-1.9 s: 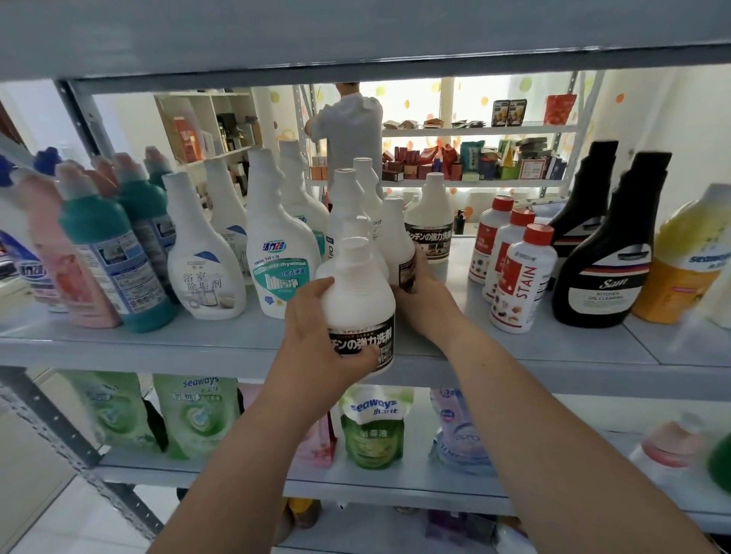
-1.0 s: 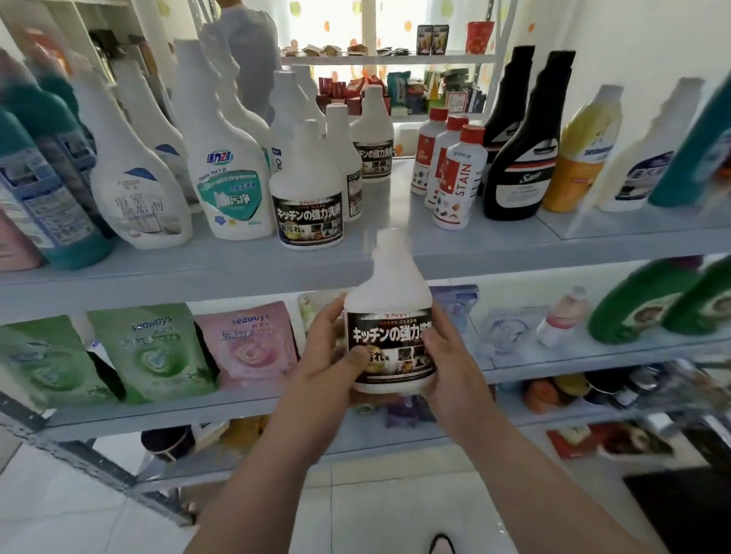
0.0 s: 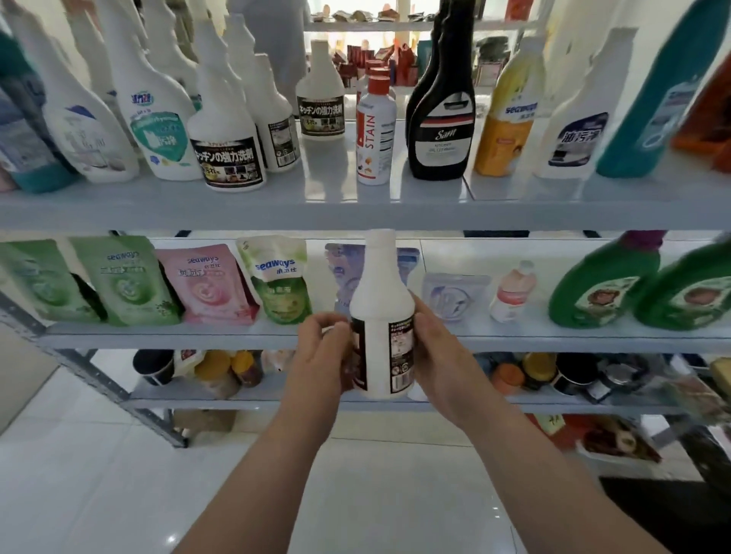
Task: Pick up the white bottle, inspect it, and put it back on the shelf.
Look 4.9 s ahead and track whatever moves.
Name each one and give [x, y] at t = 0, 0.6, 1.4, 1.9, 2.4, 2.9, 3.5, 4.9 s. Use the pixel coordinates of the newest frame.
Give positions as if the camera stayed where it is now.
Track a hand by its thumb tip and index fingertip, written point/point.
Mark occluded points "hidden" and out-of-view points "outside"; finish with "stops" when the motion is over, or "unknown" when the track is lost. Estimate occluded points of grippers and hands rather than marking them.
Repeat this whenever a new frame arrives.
white kitchen cleaner bottle with black label: [383, 323] [436, 361] [338, 339] [247, 339] [203, 340] [144, 309] [242, 82] [353, 1]
white kitchen cleaner bottle with black label: [321, 96] [321, 96] [321, 96] [321, 96] [321, 96] [321, 96] [321, 96] [332, 113]
left hand: [353, 324]/[353, 322] [405, 349]/[446, 352] [305, 332]/[346, 344] [187, 334]/[274, 336] [219, 382]/[195, 310] [87, 332]/[162, 281] [228, 103]/[260, 67] [324, 56]/[328, 46]
right hand: [409, 308]/[391, 288] [469, 321]/[420, 317] [356, 312]/[352, 289] [284, 308]/[278, 280] [226, 273]/[251, 299] [177, 272]/[176, 256] [245, 111]/[266, 14] [364, 58]/outside

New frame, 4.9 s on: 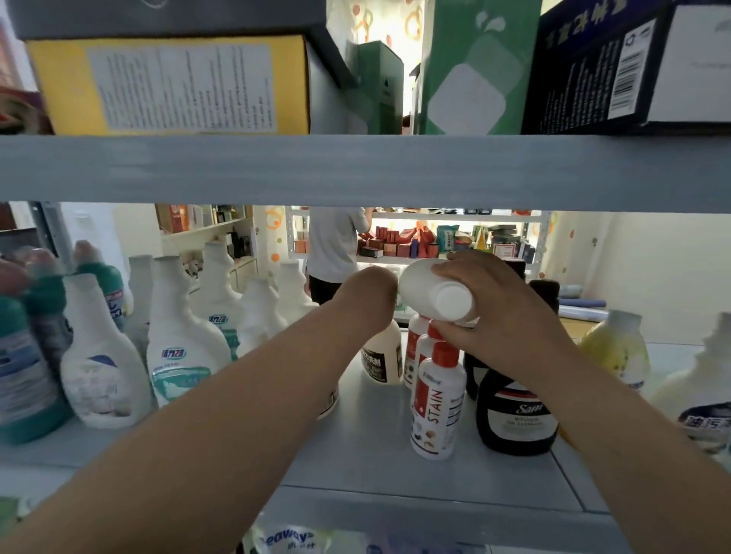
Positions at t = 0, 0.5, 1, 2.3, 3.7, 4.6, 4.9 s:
white kitchen cleaner bottle with black label: [432, 290] [396, 272] [364, 305] [370, 323] stops
white kitchen cleaner bottle with black label: [382, 346] [368, 402] [377, 394] [379, 418] outside outside outside
left hand: [379, 299]/[383, 286] [362, 341]/[380, 319] [394, 401]/[367, 333] [398, 461]/[361, 405] outside outside outside
right hand: [435, 329]/[436, 269] [391, 306]/[398, 255] [356, 296]/[371, 266] [372, 305]/[368, 312] outside outside outside

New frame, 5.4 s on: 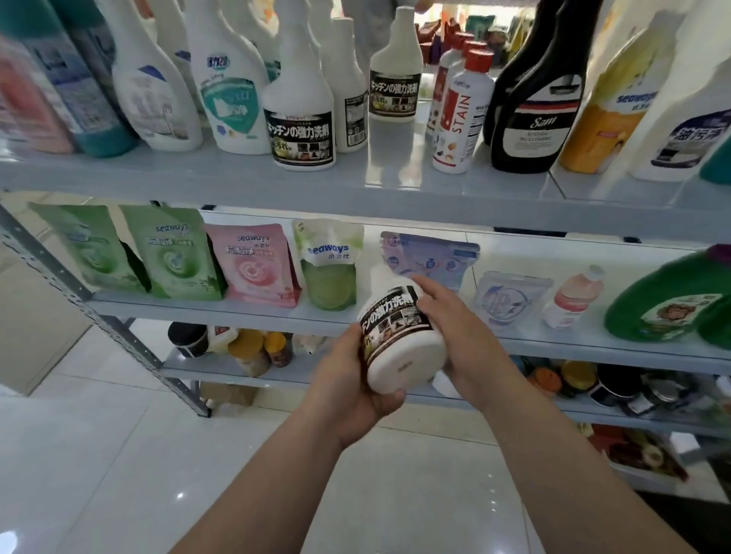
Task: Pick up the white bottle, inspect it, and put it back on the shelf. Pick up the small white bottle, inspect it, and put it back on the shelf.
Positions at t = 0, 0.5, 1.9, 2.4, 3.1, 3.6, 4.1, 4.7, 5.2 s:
white kitchen cleaner bottle with black label: [399, 332] [344, 309] [390, 140] [384, 122] [387, 115] [391, 110] [392, 78] stops
white kitchen cleaner bottle with black label: [347, 91] [347, 91] [362, 102] [384, 90] [386, 72] stops
white kitchen cleaner bottle with black label: [299, 109] [299, 109] [299, 109] [299, 109] [299, 109] [312, 107] [338, 114] [387, 118] [389, 113]
small white stain remover bottle with red cap: [463, 113] [463, 113] [463, 113] [463, 113] [463, 113] [463, 113] [463, 113] [465, 117] [481, 132]
left hand: [369, 319]/[406, 327] [307, 320]/[301, 304] [361, 52]/[373, 43] [403, 39]/[386, 35] outside [320, 146]/[326, 89] [345, 147]/[314, 87] [382, 148]/[360, 107] [392, 153]/[389, 144]
right hand: [409, 300]/[402, 270] [335, 295]/[347, 261] [388, 80]/[406, 56] [369, 87]/[375, 41] [367, 114]/[374, 62] [389, 166]/[383, 136] [444, 177]/[475, 156] [446, 147]/[472, 131] [458, 163]/[490, 137]

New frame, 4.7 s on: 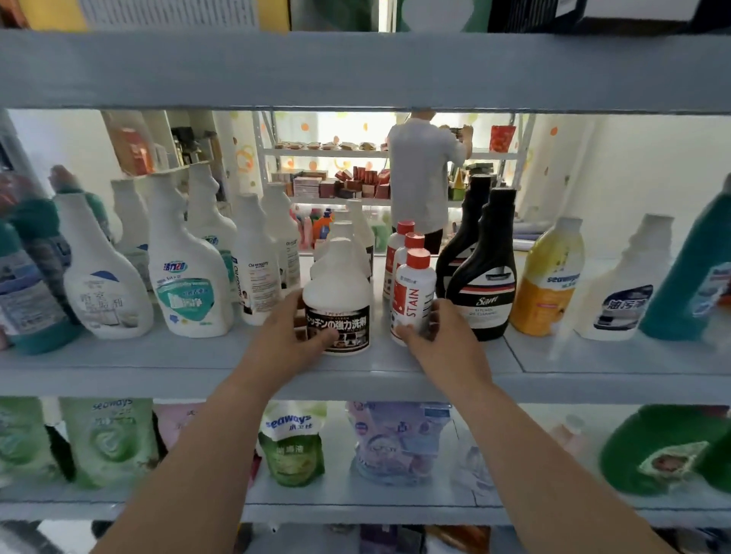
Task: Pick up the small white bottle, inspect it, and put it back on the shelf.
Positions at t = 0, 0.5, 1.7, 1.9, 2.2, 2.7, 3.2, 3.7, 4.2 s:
small white stain remover bottle with red cap: [412, 298] [423, 328] [393, 540] outside outside outside outside outside [408, 433]
left hand: [335, 329]/[312, 290] [339, 356]/[336, 343] outside/[363, 513] outside/[396, 548] outside outside outside outside [382, 459]/[405, 415]
right hand: [398, 326]/[421, 306] [407, 361]/[436, 329] [417, 510]/[413, 472] [441, 515]/[418, 499] [496, 535]/[454, 519] outside outside [485, 497]/[486, 508] [416, 448]/[425, 382]

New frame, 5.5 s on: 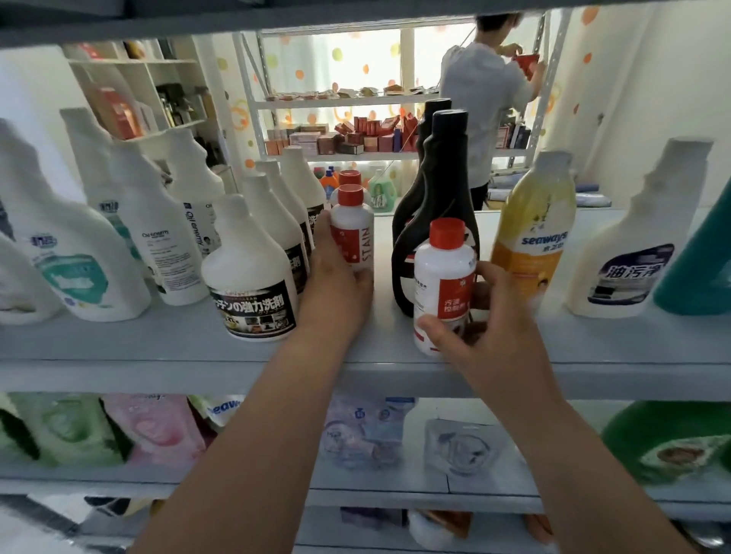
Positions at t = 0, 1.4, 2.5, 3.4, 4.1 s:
small white stain remover bottle with red cap: [353, 234] [341, 535] outside outside outside
left hand: [364, 269]/[321, 209] outside/[293, 515] outside outside outside/[188, 510]
right hand: [421, 322]/[464, 266] [340, 531]/[347, 479] outside outside [97, 533]/[167, 545]

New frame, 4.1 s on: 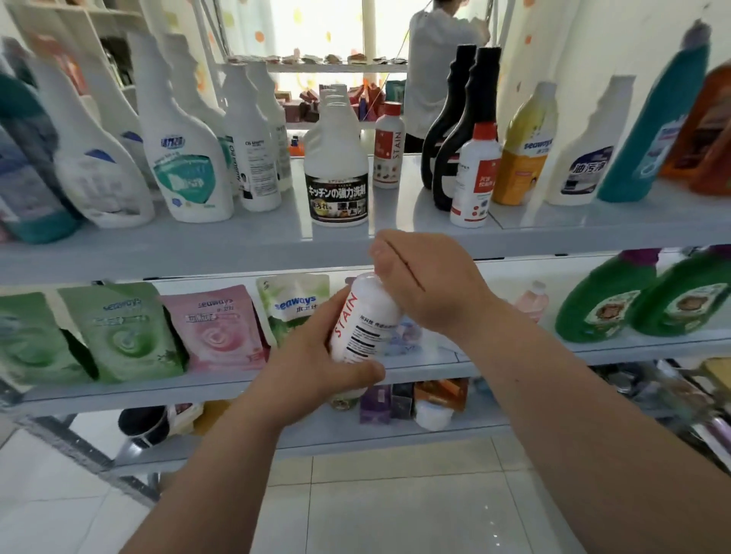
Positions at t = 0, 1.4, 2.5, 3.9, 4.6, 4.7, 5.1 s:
small white stain remover bottle with red cap: [363, 323] [511, 176] [448, 189] [394, 158] stops
small white stain remover bottle with red cap: [388, 146] [391, 137] [366, 196] [341, 209] [435, 281] [441, 284] [481, 312]
left hand: [386, 369]/[363, 285] [414, 139]/[372, 105] [383, 191]/[361, 146] [363, 222]/[330, 178] [400, 302]/[416, 272] [371, 287]/[388, 266] [472, 284]/[481, 272]
right hand: [375, 240]/[384, 272] [481, 196]/[522, 150] [425, 207]/[455, 162] [390, 221]/[385, 222] [417, 286]/[417, 270] [434, 282]/[429, 273] [514, 297]/[508, 263]

